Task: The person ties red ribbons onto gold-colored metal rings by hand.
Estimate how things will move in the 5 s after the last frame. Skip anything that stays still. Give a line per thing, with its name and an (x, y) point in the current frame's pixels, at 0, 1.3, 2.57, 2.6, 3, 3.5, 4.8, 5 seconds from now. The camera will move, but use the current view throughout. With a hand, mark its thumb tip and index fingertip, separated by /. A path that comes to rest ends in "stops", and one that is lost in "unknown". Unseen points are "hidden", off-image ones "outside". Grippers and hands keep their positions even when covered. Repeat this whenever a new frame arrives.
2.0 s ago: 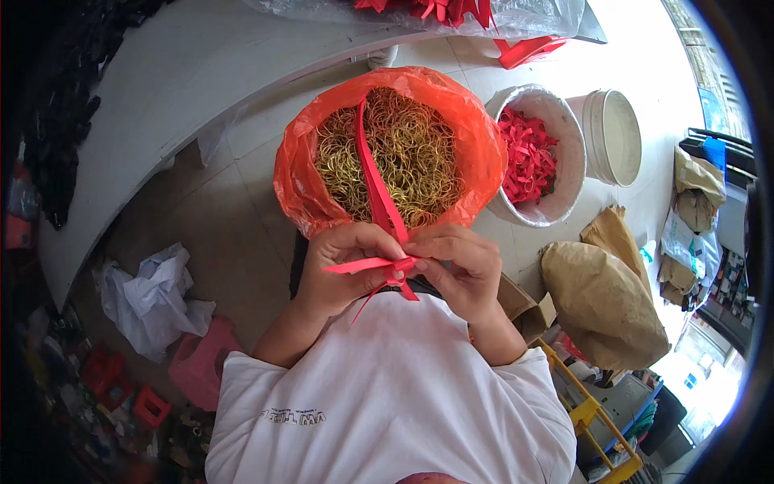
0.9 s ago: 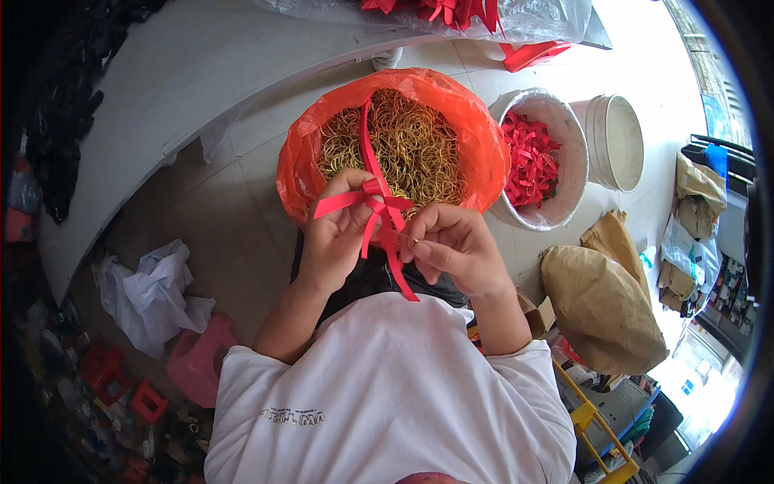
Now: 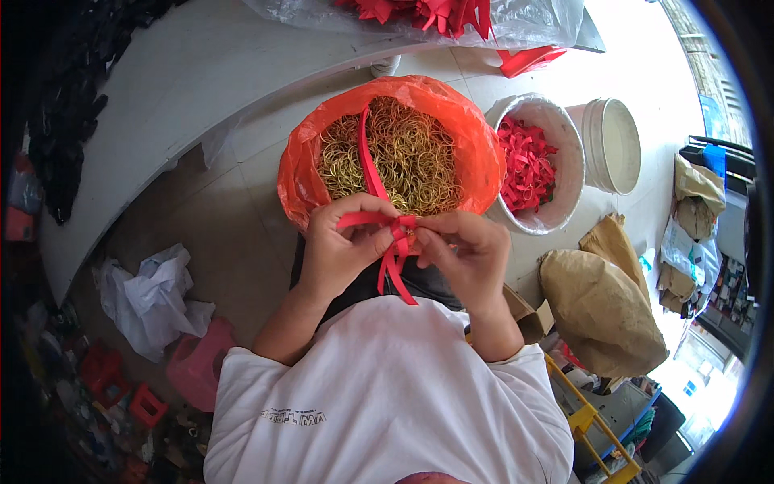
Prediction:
red ribbon: (400, 226) (412, 236) (418, 241) (418, 243) (411, 239) (413, 259) (420, 250) (409, 276)
left hand: (395, 231)/(394, 210) (393, 240)/(389, 237) (410, 249)/(408, 234) (410, 251)/(409, 236) (409, 244)/(397, 248) (400, 258)/(375, 269) (413, 249)/(414, 253) (404, 258)/(394, 282)
right hand: (419, 237)/(417, 216) (429, 242)/(440, 236) (431, 228)/(437, 226) (430, 229)/(435, 228) (424, 234)/(431, 232) (440, 249)/(442, 254) (432, 245)/(434, 242) (425, 268)/(427, 264)

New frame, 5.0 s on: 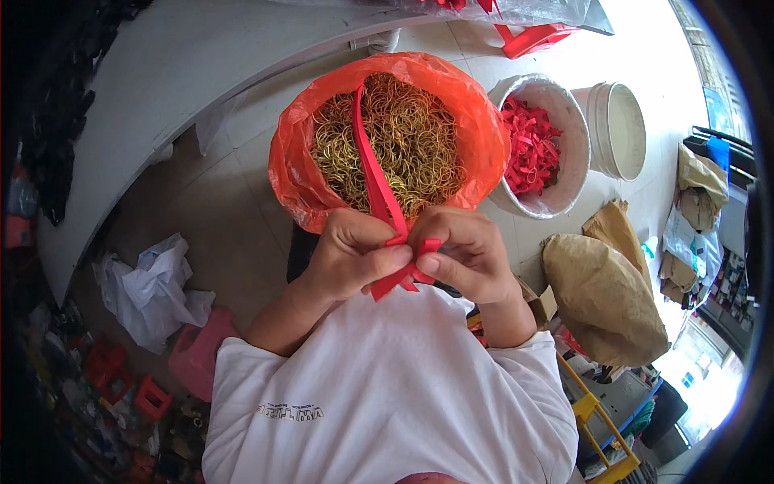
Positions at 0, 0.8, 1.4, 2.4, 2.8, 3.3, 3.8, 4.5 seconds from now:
red ribbon: (380, 191) (380, 191) (452, 194) (300, 183) (315, 189) (403, 195) (413, 188) (396, 171)
left hand: (403, 245)/(393, 271) (351, 160)/(349, 161) (381, 175)/(380, 159) (275, 125)/(302, 114) (331, 133)/(353, 121) (395, 182)/(411, 177) (390, 188)/(410, 189) (387, 197)/(398, 162)
right hand: (426, 257)/(428, 251) (459, 177)/(469, 172) (452, 219)/(446, 219) (420, 234)/(416, 220) (411, 261)/(399, 247) (408, 197)/(423, 193) (411, 188)/(427, 185) (417, 195)/(434, 173)

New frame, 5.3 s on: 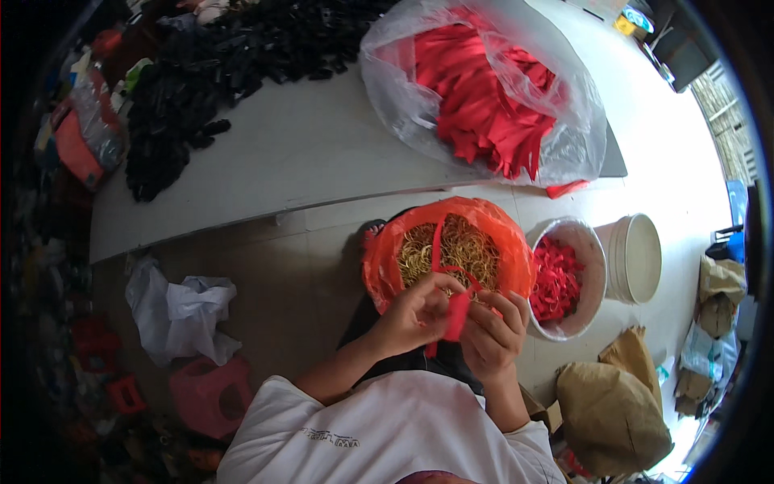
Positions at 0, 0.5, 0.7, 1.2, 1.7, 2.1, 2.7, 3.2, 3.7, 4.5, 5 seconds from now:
red ribbon: (457, 315) (454, 319) (458, 326) (436, 327) (443, 328) (428, 323) (452, 307) (451, 321) (446, 304) (447, 317) (450, 323)
left hand: (452, 312)/(457, 294) (449, 321)/(453, 311) (452, 332)/(455, 322) (426, 291)/(428, 284) (440, 335)/(446, 323) (431, 324)/(429, 316) (453, 312)/(458, 304) (446, 326)/(449, 319) (446, 299)/(449, 294) (446, 319)/(446, 306) (447, 332)/(453, 316)
right hand: (466, 319)/(464, 316) (460, 320)/(461, 314) (466, 327)/(465, 319) (450, 349)/(453, 339) (457, 321)/(457, 319) (474, 299)/(477, 291) (489, 304)/(491, 297) (463, 308)/(466, 303) (472, 316)/(472, 315) (463, 329)/(460, 318) (456, 328)/(466, 327)

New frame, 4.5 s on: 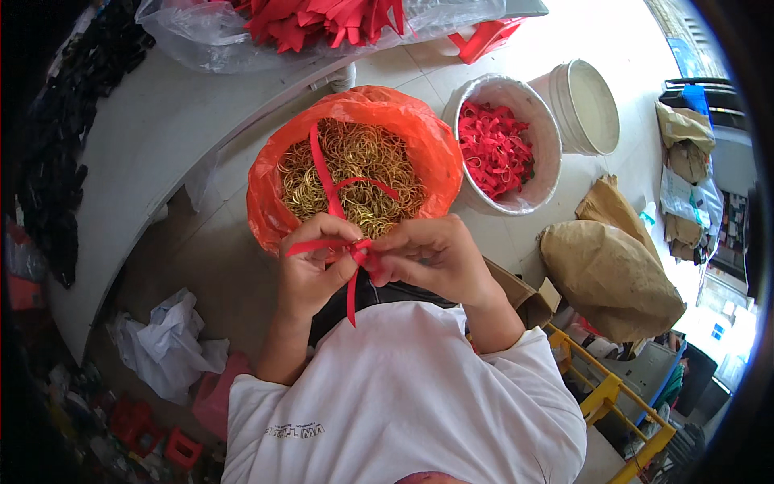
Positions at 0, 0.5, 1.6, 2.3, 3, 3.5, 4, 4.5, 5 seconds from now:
red ribbon: (359, 250) (369, 254) (382, 246) (380, 242) (375, 249) (385, 270) (373, 257) (398, 267) (394, 288)
gold metal ring: (366, 252) hidden (384, 224) hidden hidden hidden hidden hidden hidden
left hand: (361, 252)/(355, 236) (371, 265)/(370, 244) (366, 253)/(372, 244) (373, 251)/(373, 242) (376, 256)/(365, 260) (372, 272)/(360, 281) (375, 259)/(370, 256) (394, 276)/(391, 272) (386, 278)/(372, 292)
right hand: (383, 260)/(376, 246) (379, 258)/(391, 252) (403, 235)/(391, 220) (386, 244)/(404, 237) (383, 243)/(397, 242) (400, 260)/(411, 264) (387, 264)/(398, 257) (410, 252)/(417, 254) (401, 280)/(409, 282)

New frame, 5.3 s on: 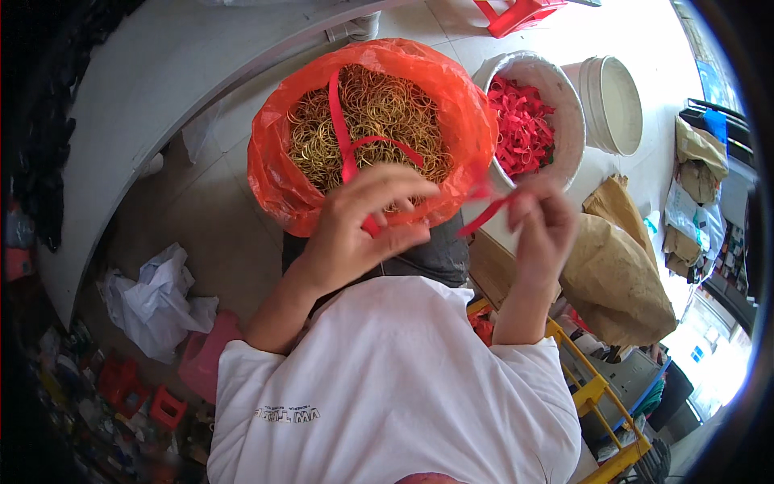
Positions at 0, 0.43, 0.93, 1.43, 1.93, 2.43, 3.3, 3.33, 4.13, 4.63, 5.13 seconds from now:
red ribbon: (391, 142) (411, 167) (290, 194) (396, 194) (415, 191) (428, 180) (404, 205) (402, 208) (400, 237) (400, 246) (379, 242)
left hand: (425, 224)/(428, 191) (395, 165)/(398, 159) (177, 149)/(186, 130) (392, 205)/(399, 203) (388, 202)/(413, 194) (401, 211)/(421, 184) (368, 204)/(366, 158) (369, 205)/(366, 161) (394, 242)/(395, 226) (390, 235)/(393, 226) (376, 249)/(378, 232)
right hand: (516, 199)/(515, 202) (481, 183)/(492, 148) (412, 253)/(393, 214) (390, 205)/(406, 193) (425, 167)/(447, 168) (450, 143)/(470, 144) (403, 225)/(397, 204) (402, 226)/(396, 209) (421, 235)/(410, 210) (416, 251)/(411, 232) (400, 243)/(400, 231)

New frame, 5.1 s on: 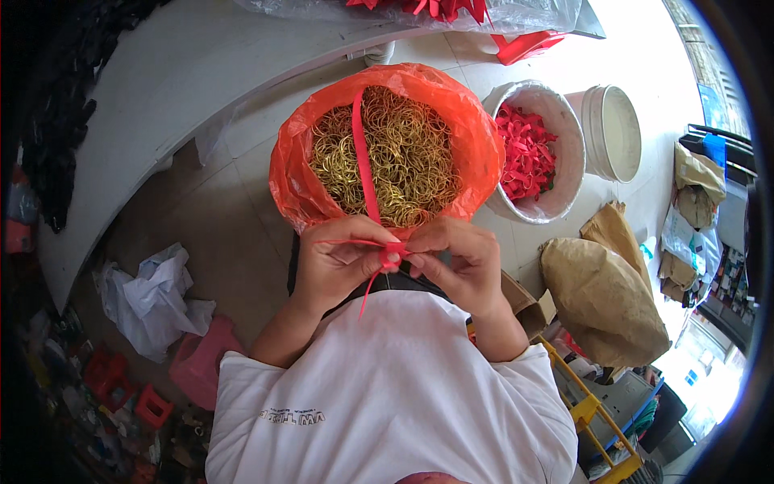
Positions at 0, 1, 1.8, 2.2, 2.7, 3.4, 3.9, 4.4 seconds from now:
red ribbon: (393, 252) (386, 176) (396, 205) (404, 236) (399, 222) (418, 222) (414, 220) (411, 221)
gold metal ring: hidden (420, 194) (400, 219) (409, 229) (409, 219) (408, 202) hidden hidden
left hand: (390, 259)/(393, 242) (387, 183)/(386, 168) (391, 209)/(387, 193) (402, 251)/(406, 224) (394, 221)/(390, 210) (396, 221)/(402, 213) (408, 235)/(409, 215) (418, 230)/(409, 230)
right hand: (412, 254)/(413, 244) (424, 208)/(421, 205) (425, 231)/(416, 209) (412, 240)/(418, 233) (410, 224)/(423, 216) (426, 214)/(415, 195) (425, 216)/(434, 211) (427, 209)/(435, 213)

